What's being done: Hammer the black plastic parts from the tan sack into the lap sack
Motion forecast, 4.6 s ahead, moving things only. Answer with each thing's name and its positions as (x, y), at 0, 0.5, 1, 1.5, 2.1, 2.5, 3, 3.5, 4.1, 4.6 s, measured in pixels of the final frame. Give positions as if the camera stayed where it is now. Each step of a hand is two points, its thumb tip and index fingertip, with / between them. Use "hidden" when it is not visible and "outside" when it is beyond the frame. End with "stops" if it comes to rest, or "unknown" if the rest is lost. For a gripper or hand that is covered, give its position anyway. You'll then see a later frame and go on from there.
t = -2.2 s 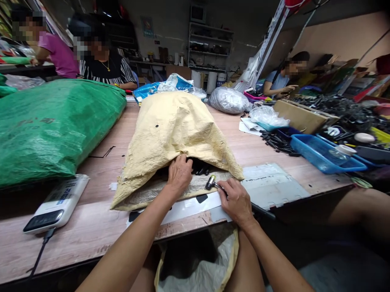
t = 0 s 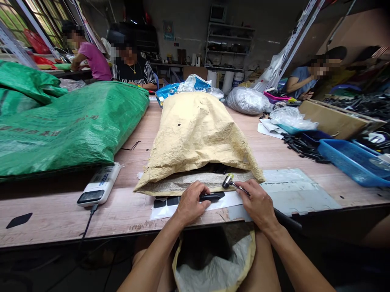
small hammer with black handle: (245, 192) (245, 191) (245, 192) (246, 192) (246, 192) (246, 189) (235, 203) (222, 206) (246, 189) (245, 189)
black plastic part: hidden hidden hidden hidden (210, 193) (207, 197) (207, 197) (203, 197) (204, 198) (220, 234)
left hand: (206, 202)/(209, 197) (213, 207)/(215, 204) (198, 255)/(203, 243) (225, 172)/(223, 171) (210, 197)/(209, 194) (207, 200)/(207, 195) (206, 201)/(207, 197) (206, 201)/(207, 198) (203, 202)/(205, 197) (218, 241)/(219, 235)
right hand: (240, 188)/(235, 182) (240, 187)/(235, 182) (240, 188)/(236, 182) (239, 188)/(236, 182) (239, 188)/(237, 182) (242, 187)/(237, 180) (233, 204)/(226, 191) (223, 206)/(214, 195) (240, 184)/(236, 180) (240, 185)/(236, 180)

